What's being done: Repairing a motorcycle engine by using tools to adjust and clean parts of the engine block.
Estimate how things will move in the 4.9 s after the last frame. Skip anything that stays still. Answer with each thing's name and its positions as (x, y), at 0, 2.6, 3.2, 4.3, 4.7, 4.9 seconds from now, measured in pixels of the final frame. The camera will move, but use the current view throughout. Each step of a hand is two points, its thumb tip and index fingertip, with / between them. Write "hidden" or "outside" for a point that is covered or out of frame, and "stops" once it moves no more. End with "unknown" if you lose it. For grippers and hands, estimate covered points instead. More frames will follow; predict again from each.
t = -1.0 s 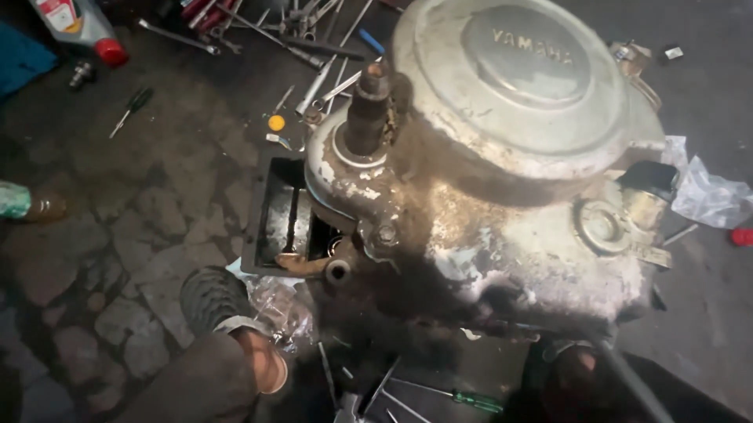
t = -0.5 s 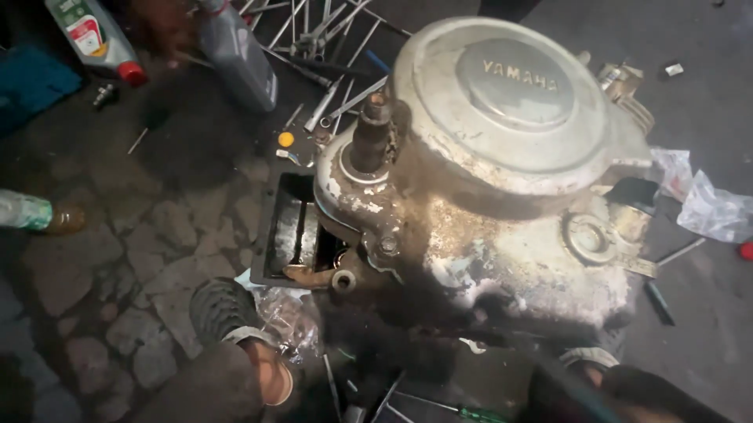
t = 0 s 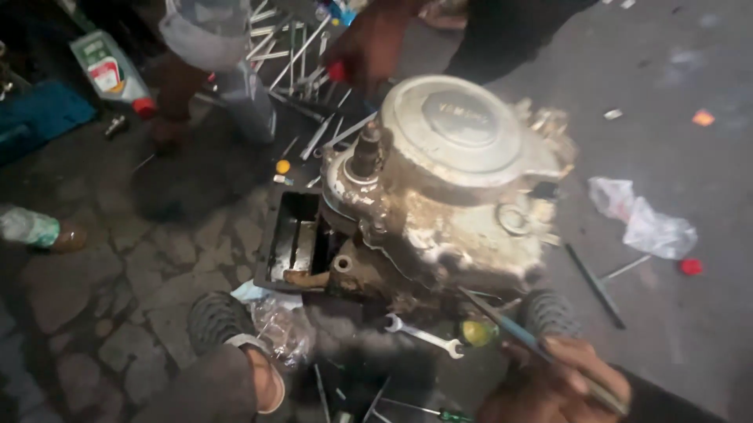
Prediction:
flat metal chisel: (535, 345) hidden hidden outside outside outside
white cloth rag: hidden (175, 229) outside (229, 257) (241, 340) (212, 396)

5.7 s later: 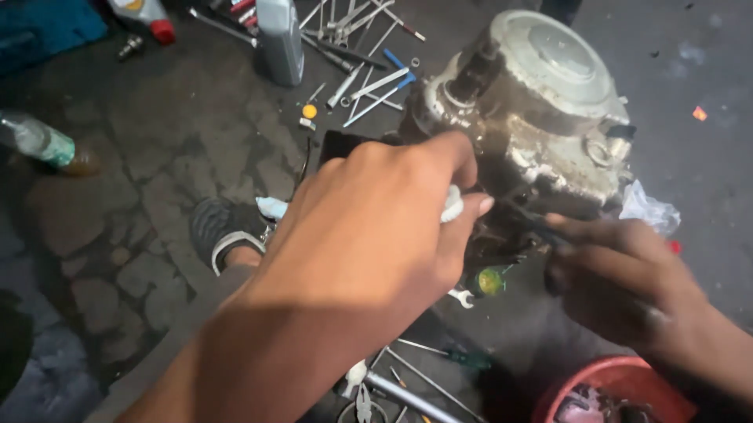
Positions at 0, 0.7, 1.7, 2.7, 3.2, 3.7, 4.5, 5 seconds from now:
flat metal chisel: (571, 250) (594, 229) (558, 135) (571, 157) (565, 125) (547, 119) (516, 134) (528, 120)
white cloth rag: (452, 204) (458, 208) (458, 206) (460, 201) (464, 196) (465, 196) (454, 192) (458, 190)
left hand: (478, 204)/(460, 192) (474, 214)/(453, 203) (476, 210)/(451, 205) (472, 204)/(449, 206) (476, 204)/(454, 190) stops
right hand: (572, 297)/(565, 254) (577, 221)/(609, 195) (556, 159)/(546, 130) (548, 174)/(548, 139) (543, 170)/(524, 146) (551, 170)/(557, 152) (523, 167)/(506, 146) (550, 155)/(522, 126)

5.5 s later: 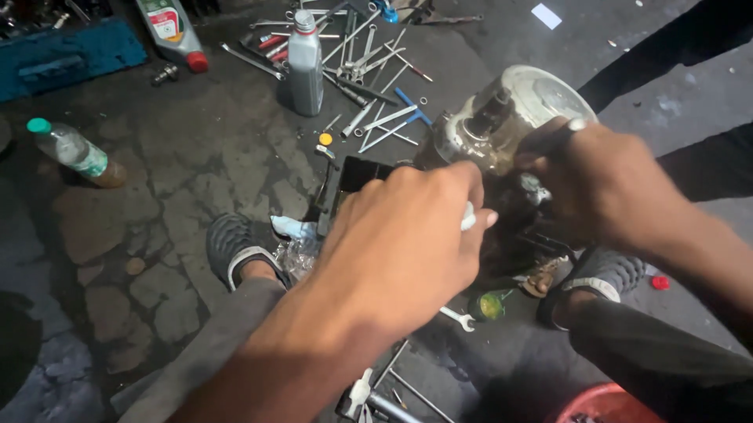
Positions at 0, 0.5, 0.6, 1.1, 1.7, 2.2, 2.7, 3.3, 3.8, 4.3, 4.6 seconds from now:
flat metal chisel: (545, 143) (545, 153) (538, 155) (553, 153) (522, 150) (542, 110) (531, 109) (540, 97) (535, 113) (541, 110) (567, 98)
right hand: (533, 181)/(528, 155) (544, 176)/(532, 158) (552, 203)/(526, 163) (545, 164)/(541, 155) (530, 180)/(515, 157) (530, 122)/(544, 112) (524, 112)/(539, 118) (521, 122)/(555, 101) (527, 121)/(554, 138) (530, 118)/(542, 124) (563, 96)/(568, 97)

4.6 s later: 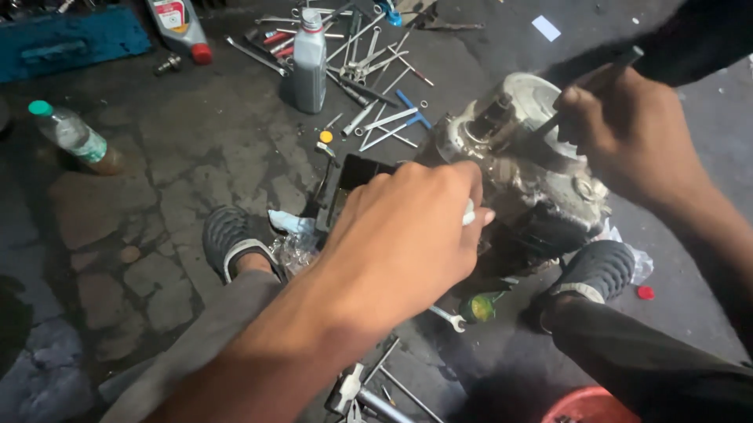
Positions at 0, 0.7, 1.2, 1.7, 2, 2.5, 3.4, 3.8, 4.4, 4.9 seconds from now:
flat metal chisel: (576, 100) (593, 130) (617, 236) (626, 236) (587, 254) (563, 242) (547, 285) (530, 284) (525, 283) (535, 283)
white cloth rag: (468, 213) (457, 212) (450, 218) (455, 218) (452, 219) (459, 215) (455, 242) stops
left hand: (483, 213)/(460, 215) (483, 216)/(463, 213) (485, 221)/(469, 217) (487, 226)/(472, 217) (484, 224)/(468, 221) (490, 221)/(472, 219) (488, 245)/(471, 232) (495, 245)/(471, 233) (495, 246)/(474, 238) (484, 245)/(469, 237)
right hand: (573, 97)/(577, 99) (595, 135)/(594, 123) (595, 232)/(590, 213) (591, 232)/(596, 215) (559, 259)/(566, 227) (542, 236)/(557, 233) (538, 302)/(549, 288) (526, 305)/(526, 280) (525, 297)/(528, 276) (536, 305)/(537, 284)

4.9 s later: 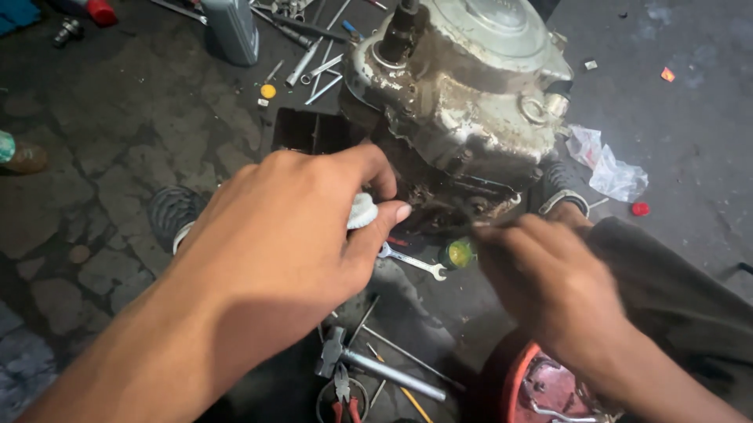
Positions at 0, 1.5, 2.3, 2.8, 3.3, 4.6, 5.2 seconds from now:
flat metal chisel: (482, 235) (501, 229) (513, 233) (504, 260) (499, 240) (522, 234) (531, 248)
white cloth rag: (361, 211) (360, 206) (360, 203) (361, 215) (357, 213) (359, 233) (373, 228)
left hand: (393, 214)/(381, 204) (392, 211)/(378, 203) (394, 214)/(380, 202) (394, 218)/(376, 207) (395, 222)/(378, 207) (398, 232)/(380, 221) (412, 229)/(394, 206)
right hand: (487, 259)/(484, 236) (496, 240)/(500, 224) (487, 229)/(492, 214) (487, 268)/(499, 250) (487, 239)/(498, 237) (522, 250)/(522, 239) (519, 243)/(529, 241)

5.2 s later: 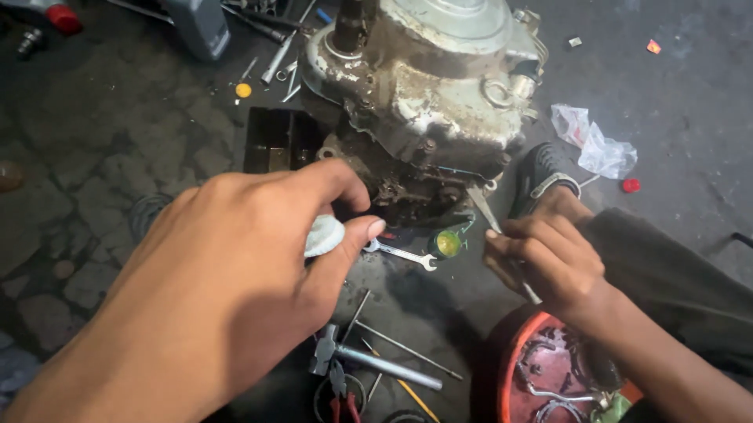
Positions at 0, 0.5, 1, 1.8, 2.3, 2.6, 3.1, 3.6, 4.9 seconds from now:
flat metal chisel: (502, 243) (494, 240) (489, 235) (483, 227) (491, 203) (504, 207) (494, 213) (502, 211) (451, 229)
white cloth rag: (322, 235) (303, 244) (301, 235) (296, 232) (315, 248) (308, 246) (305, 238) (303, 239) outside
left hand: (362, 235)/(347, 211) (344, 245)/(337, 221) (348, 236)/(333, 214) (338, 235)/(322, 215) (353, 244)/(336, 221) (346, 239)/(329, 218) (345, 236)/(331, 218) (344, 235)/(331, 217) outside
right hand: (491, 238)/(499, 236) (478, 236)/(495, 234) (474, 249)/(469, 232) (476, 239)/(480, 201) (486, 208)/(492, 181) (498, 211)/(507, 192) (491, 218)/(501, 199) (497, 215)/(509, 195) (444, 241)/(456, 219)

